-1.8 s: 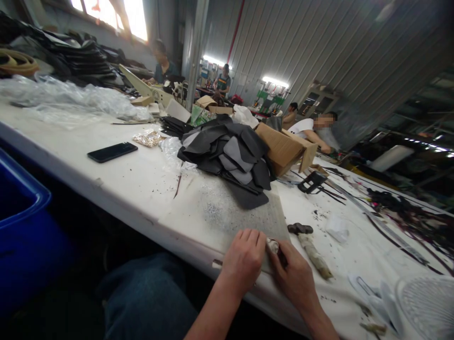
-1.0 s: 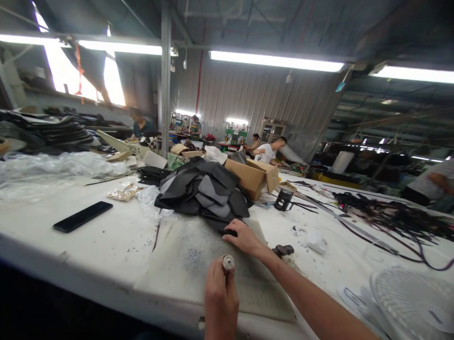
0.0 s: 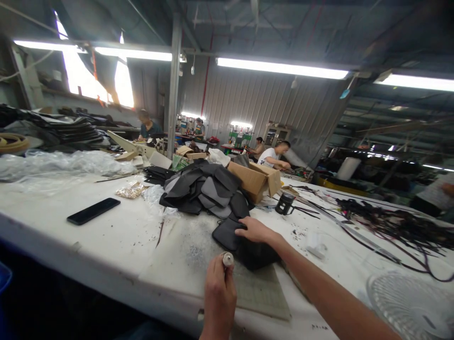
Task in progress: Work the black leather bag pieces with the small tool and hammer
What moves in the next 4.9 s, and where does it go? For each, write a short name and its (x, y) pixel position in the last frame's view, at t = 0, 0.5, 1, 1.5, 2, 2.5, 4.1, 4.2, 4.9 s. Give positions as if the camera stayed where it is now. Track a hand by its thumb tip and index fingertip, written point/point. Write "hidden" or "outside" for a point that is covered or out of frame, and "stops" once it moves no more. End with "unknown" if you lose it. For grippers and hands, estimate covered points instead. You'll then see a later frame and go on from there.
small punch tool with white wrapped top: (228, 261) (229, 263) (227, 262) (227, 262) (228, 263) (229, 263) (206, 260) (206, 260) (214, 255)
black leather bag piece with ring: (245, 244) (253, 247) (253, 242) (252, 237) (257, 237) (253, 235) (280, 302) (277, 301) (252, 304)
left hand: (229, 266)/(231, 260) (229, 265)/(231, 260) (228, 266)/(232, 261) (227, 266)/(231, 262) (230, 267)/(232, 261) (229, 267)/(230, 260) (212, 260)/(212, 256) (212, 260)/(212, 256) (222, 256)/(222, 255)
right hand: (237, 234)/(239, 225) (224, 239)/(232, 232) (226, 244)/(228, 234) (252, 244)/(244, 233) (232, 245)/(244, 241) (252, 238)/(252, 238) (286, 270)/(277, 278) (283, 270)/(274, 277) (244, 296)/(240, 270)

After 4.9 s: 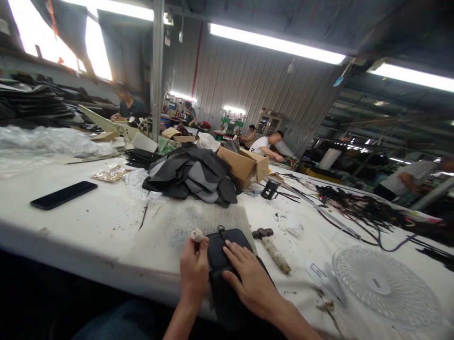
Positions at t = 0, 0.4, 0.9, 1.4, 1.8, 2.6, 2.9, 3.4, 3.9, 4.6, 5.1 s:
small punch tool with white wrapped top: (197, 237) (219, 220) (222, 221) (225, 226) (224, 224) (229, 230) (232, 230) (232, 229) (230, 232) (229, 230) (226, 229)
hammer with wrapped handle: (272, 248) (272, 248) (272, 248) (272, 248) (272, 248) (272, 248) (271, 239) (277, 216) (288, 186) (274, 213) (276, 240)
black leather bag piece with ring: (233, 279) (236, 283) (233, 284) (235, 285) (235, 285) (235, 286) (237, 284) (237, 284) (237, 284) (237, 284) (232, 288)
left hand: (205, 238)/(206, 237) (228, 227)/(226, 227) (230, 227)/(228, 230) (233, 231)/(231, 234) (231, 230)/(230, 234) (233, 235)/(232, 238) (233, 237)/(233, 239) (232, 237)/(234, 238) (231, 238)/(232, 242) (231, 238)/(231, 242) (230, 235)/(229, 239)
right hand: (225, 273)/(223, 250) (225, 285)/(223, 254) (217, 287)/(225, 250) (218, 289)/(226, 251) (219, 287)/(227, 251) (217, 289)/(224, 252) (265, 246)/(269, 239) (277, 223)/(270, 228) (288, 199)/(280, 189) (274, 218)/(275, 207) (240, 260)/(232, 249)

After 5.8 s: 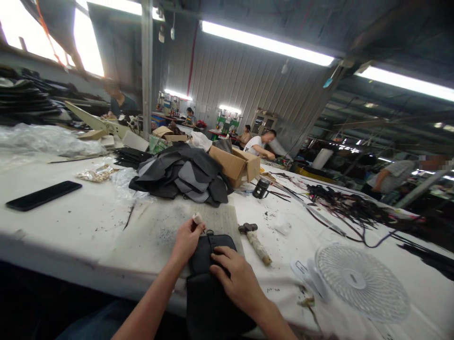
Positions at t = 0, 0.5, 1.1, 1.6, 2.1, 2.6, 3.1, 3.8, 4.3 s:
black leather bag piece with ring: (215, 281) (212, 248) outside hidden hidden hidden hidden hidden hidden
black leather bag piece with ring: hidden hidden hidden hidden hidden (202, 190) (218, 179) (239, 242) (243, 251)
right hand: (214, 265)/(209, 257) (215, 260)/(219, 244) outside outside (210, 200)/(210, 199) (202, 183)/(205, 181) (244, 152)/(244, 153) (245, 226)/(240, 218) (232, 236)/(221, 231)

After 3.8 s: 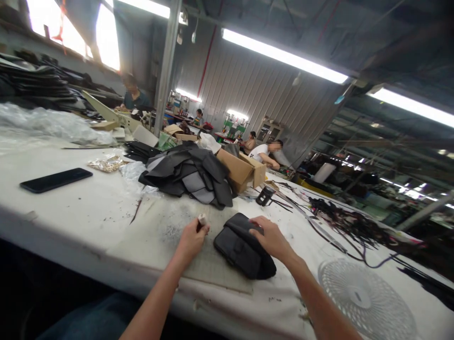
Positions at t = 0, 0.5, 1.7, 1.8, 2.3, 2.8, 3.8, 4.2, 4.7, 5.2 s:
small punch tool with white wrapped top: (201, 221) (201, 222) (200, 221) (199, 221) (197, 221) (199, 218) (199, 219) (200, 220) (215, 223) (215, 223)
black leather bag piece with ring: (244, 246) (249, 256) (250, 277) (226, 288) (222, 276) (215, 254) (224, 255) (216, 272) (231, 275) (239, 272)
left hand: (208, 227)/(205, 230) (208, 227)/(206, 231) (206, 227)/(204, 231) (206, 227)/(204, 230) (203, 223)/(203, 227) (205, 222)/(204, 226) (206, 224)/(205, 228) (207, 225)/(206, 229) (223, 230)/(220, 232) (223, 230)/(219, 231)
right hand: (252, 231)/(246, 223) (237, 240)/(227, 234) (254, 249)/(249, 243) (246, 248)/(242, 244) (233, 245)/(238, 239) (216, 252)/(216, 236) (218, 253)/(217, 224) (217, 262)/(212, 247) (219, 267)/(216, 249) (220, 266)/(217, 248)

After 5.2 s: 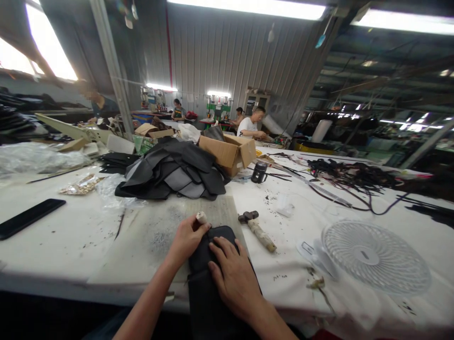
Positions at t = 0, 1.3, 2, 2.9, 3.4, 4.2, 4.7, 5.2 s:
small punch tool with white wrapped top: (200, 219) (206, 221) (211, 225) (210, 224) (208, 226) (198, 220) (189, 220) (180, 220)
hammer with wrapped handle: (258, 230) (258, 230) (252, 217) (251, 205) (251, 198) (259, 227) stops
black leather bag piece with ring: (214, 279) (213, 278) (205, 290) (205, 290) (205, 290) (218, 271) (226, 266) (226, 279)
left hand: (210, 224)/(207, 226) (212, 226)/(211, 231) (211, 231)/(213, 235) (210, 231)/(209, 237) (210, 231)/(211, 236) (210, 224)/(207, 226) unknown
right hand: (212, 263)/(207, 245) (212, 264)/(207, 245) (254, 215)/(258, 230) unknown

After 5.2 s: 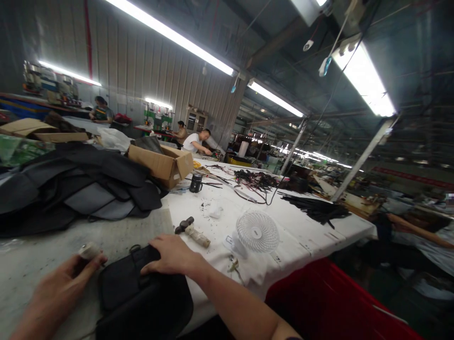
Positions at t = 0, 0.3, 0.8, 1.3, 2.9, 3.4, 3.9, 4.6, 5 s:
small punch tool with white wrapped top: (87, 253) (86, 257) (80, 261) (79, 261) stops
black leather bag piece with ring: (142, 296) outside hidden hidden hidden hidden hidden hidden hidden
left hand: (100, 255)/(97, 260) (100, 260)/(96, 266) (90, 265)/(89, 271) (92, 263)/(90, 270) (93, 260)/(95, 265) (93, 260)/(94, 266) (93, 260)/(95, 266) (91, 262)/(92, 269) (91, 263)/(90, 270)
right hand: (135, 277)/(147, 248) (158, 276)/(165, 276) unknown

